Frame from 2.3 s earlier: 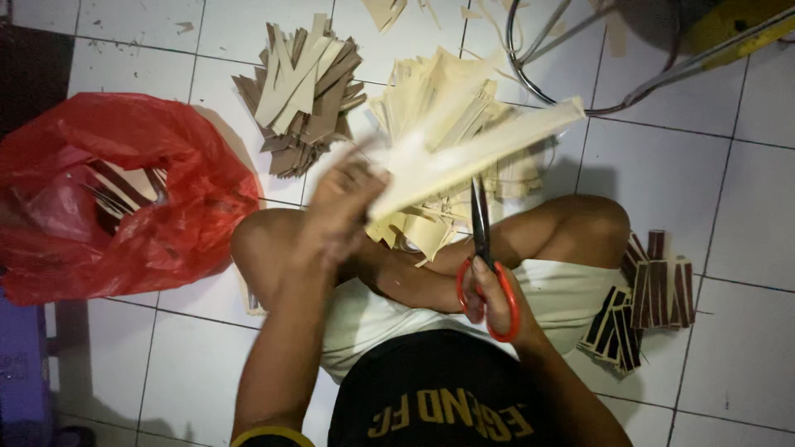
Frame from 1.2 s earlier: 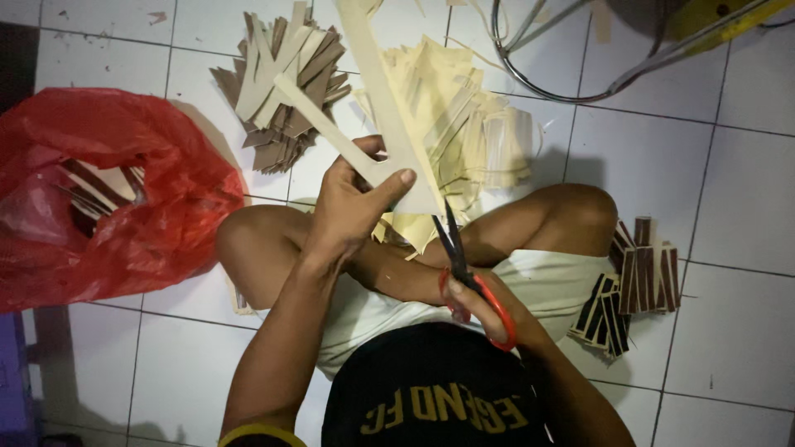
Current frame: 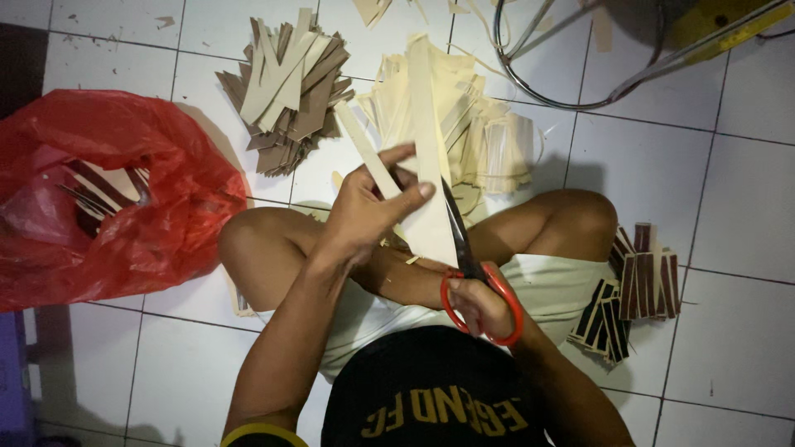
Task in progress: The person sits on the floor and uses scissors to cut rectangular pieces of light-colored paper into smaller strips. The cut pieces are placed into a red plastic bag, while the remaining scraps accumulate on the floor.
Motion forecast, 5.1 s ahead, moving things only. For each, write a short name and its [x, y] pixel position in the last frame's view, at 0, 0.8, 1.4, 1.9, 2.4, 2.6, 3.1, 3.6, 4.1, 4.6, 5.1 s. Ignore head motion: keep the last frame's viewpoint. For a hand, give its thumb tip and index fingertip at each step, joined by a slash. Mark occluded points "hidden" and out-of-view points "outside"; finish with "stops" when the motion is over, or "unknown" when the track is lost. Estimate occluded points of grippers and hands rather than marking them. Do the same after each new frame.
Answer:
red-handled scissors: [470, 266] [469, 256] [467, 250] [470, 247] [487, 276] [487, 280] [510, 272] [509, 283] [509, 285] [477, 278] [477, 271]
cream V-shaped piece: [426, 192] [440, 245] [441, 268] [432, 281] [343, 311] [338, 312] [361, 273] [286, 75] stops
left hand: [428, 187]/[418, 153] [439, 199]/[425, 157] [435, 195]/[432, 159] [437, 209]/[439, 178] [392, 271]/[434, 254] [391, 275]/[434, 261] [375, 212]/[389, 189] [296, 22]/outside [412, 155]/[393, 126] [436, 188]/[426, 148] [446, 195]/[433, 151]
right hand: [459, 281]/[457, 302] [452, 266]/[444, 292] [447, 259]/[430, 274] [454, 252]/[442, 276] [477, 299]/[479, 289] [479, 305]/[484, 289] [499, 284]/[505, 282] [495, 290]/[501, 302] [492, 287]/[493, 300] [466, 293]/[460, 298] [466, 288]/[467, 307]

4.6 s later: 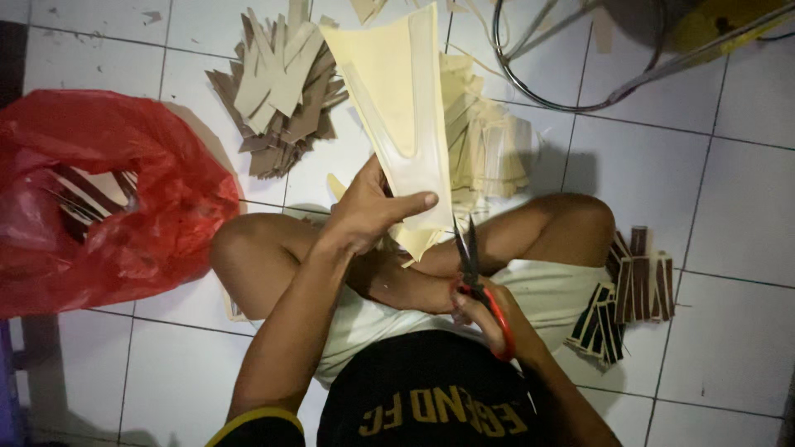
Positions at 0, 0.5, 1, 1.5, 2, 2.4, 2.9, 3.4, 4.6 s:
red-handled scissors: [473, 283] [473, 277] [475, 285] [478, 275] [478, 263] [478, 251] [482, 244] [491, 238] [466, 275]
cream V-shaped piece: [404, 134] [411, 136] [404, 145] [411, 170] [420, 195] [429, 223] [431, 243] [400, 265] [420, 97]
left hand: [433, 195]/[423, 153] [443, 203]/[430, 157] [430, 184]/[428, 167] [436, 186]/[435, 177] [443, 195]/[439, 189] [449, 204]/[446, 188] [447, 213]/[445, 194] [420, 243]/[417, 217] [434, 216]/[434, 200]
right hand: [463, 298]/[456, 303] [463, 295]/[464, 313] [461, 298]/[462, 320] [465, 288]/[464, 314] [471, 274]/[448, 300] [465, 266]/[443, 280] [462, 253]/[452, 280] [473, 245]/[474, 282] [453, 289]/[464, 316]

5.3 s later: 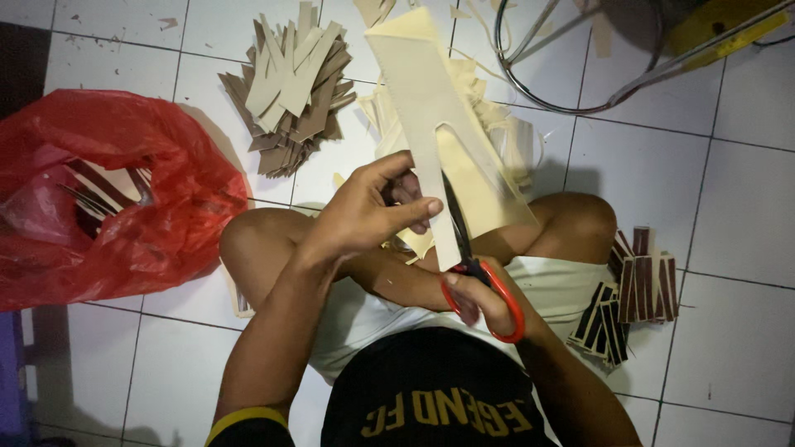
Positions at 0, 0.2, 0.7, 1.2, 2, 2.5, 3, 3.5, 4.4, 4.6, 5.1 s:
red-handled scissors: [468, 262] [464, 272] [469, 275] [471, 279] [484, 274] [483, 282] [484, 280] [485, 280] [481, 276] [481, 269] [482, 261]
cream V-shaped piece: [441, 130] [430, 147] [432, 172] [434, 175] [451, 186] [443, 213] [453, 209] [454, 209] [473, 216] [471, 221] [469, 251]
left hand: [439, 204]/[442, 173] [421, 178]/[420, 161] [413, 171]/[418, 150] [407, 172]/[405, 142] [390, 183]/[383, 152] [423, 205]/[428, 188] [427, 206]/[428, 189] [430, 204]/[430, 185] [444, 208]/[440, 192] [445, 210]/[441, 192] [446, 217]/[445, 202]
right hand: [450, 275]/[458, 300] [453, 288]/[455, 303] [455, 290]/[455, 307] [455, 285]/[461, 310] [469, 288]/[475, 306] [475, 300]/[486, 321] [470, 295]/[476, 311] [470, 296]/[487, 319] [463, 288]/[453, 301] [468, 285]/[447, 289] [471, 256]/[453, 258]

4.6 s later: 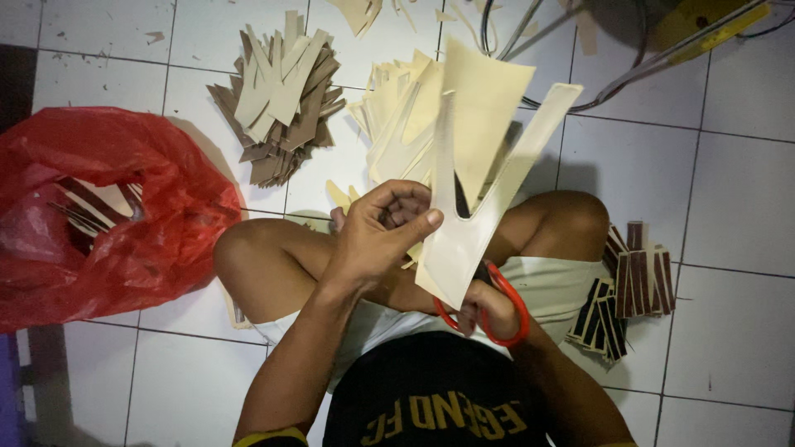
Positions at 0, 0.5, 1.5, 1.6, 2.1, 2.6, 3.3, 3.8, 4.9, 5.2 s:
red-handled scissors: [477, 271] [478, 262] [478, 257] [484, 261] [481, 259] [454, 270] [459, 261] [462, 255] [461, 270] [457, 256]
cream V-shaped piece: [465, 223] [464, 254] [391, 301] [389, 307] [369, 299] [358, 117] [380, 121] [396, 146] [406, 201] [414, 220]
left hand: [438, 213]/[433, 195] [440, 220]/[438, 205] [432, 224]/[442, 214] [436, 233]/[444, 225] [402, 219]/[410, 205] [381, 187]/[377, 168] [422, 200]/[414, 169] [427, 206]/[416, 164] [418, 192]/[417, 161] [425, 205]/[421, 168]
right hand: [465, 287]/[444, 292] [467, 258]/[449, 260] [476, 285]/[464, 273] [475, 287]/[469, 281] [471, 282]/[473, 280] [441, 284]/[441, 286] [444, 276]/[453, 292] [448, 270]/[459, 285] [450, 287]/[450, 304] [447, 272]/[455, 296]

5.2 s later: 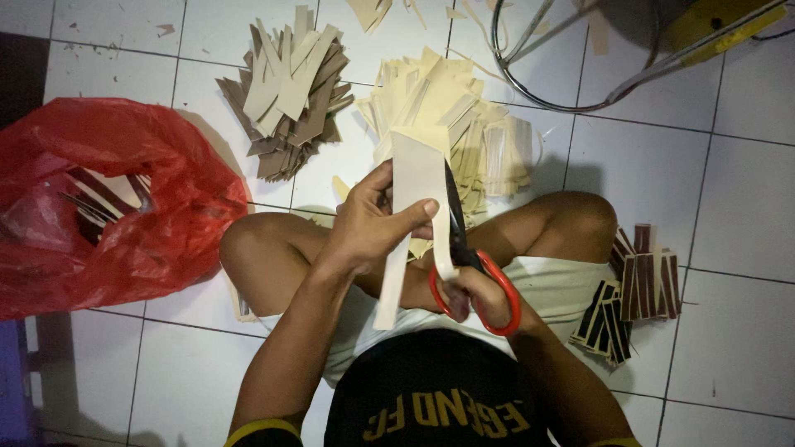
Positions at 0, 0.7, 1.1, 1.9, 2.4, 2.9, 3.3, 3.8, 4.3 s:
red-handled scissors: [462, 255] [466, 262] [468, 262] [496, 274] [480, 280] [480, 281] [465, 272] [471, 273] [470, 265]
cream V-shaped piece: [420, 217] [401, 234] [409, 257] [251, 104] [281, 72] stops
cream sheet with V-shaped overlay: [418, 127] [418, 127] [418, 127] [418, 127] [421, 123] [401, 130] [400, 121] [412, 136] [405, 145]
left hand: [431, 203]/[428, 165] [426, 197]/[431, 185] [438, 228]/[439, 221] [201, 96]/[181, 80] [424, 161]/[391, 123] [420, 174]/[420, 157] [431, 192]/[424, 166] [441, 208]/[440, 190] [433, 183]/[432, 178]
right hand: [452, 270]/[458, 294] [455, 280]/[460, 299] [454, 275]/[443, 257] [481, 285]/[486, 298] [467, 302]/[474, 293] [467, 297]/[466, 304] [454, 293]/[456, 308] [466, 295]/[461, 307] [460, 286]/[460, 301]

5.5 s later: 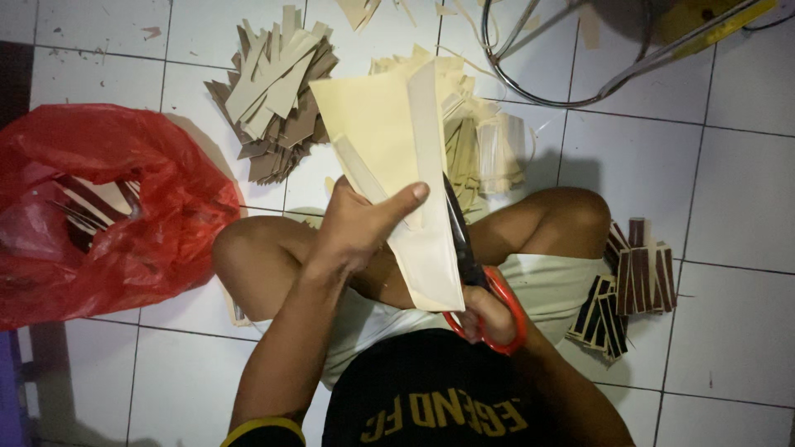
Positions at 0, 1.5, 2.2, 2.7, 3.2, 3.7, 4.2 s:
red-handled scissors: [471, 269] [471, 252] [474, 260] [477, 241] [496, 255] [474, 280] [515, 229]
cream sheet with V-shaped overlay: [404, 192] [407, 243] [424, 248] [431, 271] [389, 215] [364, 174] [419, 234]
left hand: [424, 189]/[424, 175] [420, 219]/[424, 196] [438, 225]/[437, 203] [445, 247]/[450, 226] [406, 210]/[405, 195] [416, 213]/[417, 195] [415, 286]/[421, 245]
right hand: [461, 289]/[447, 302] [460, 270]/[445, 275] [452, 273]/[443, 265] [458, 253]/[453, 253] [472, 274]/[460, 269] [448, 291]/[447, 295] [497, 240]/[477, 257]

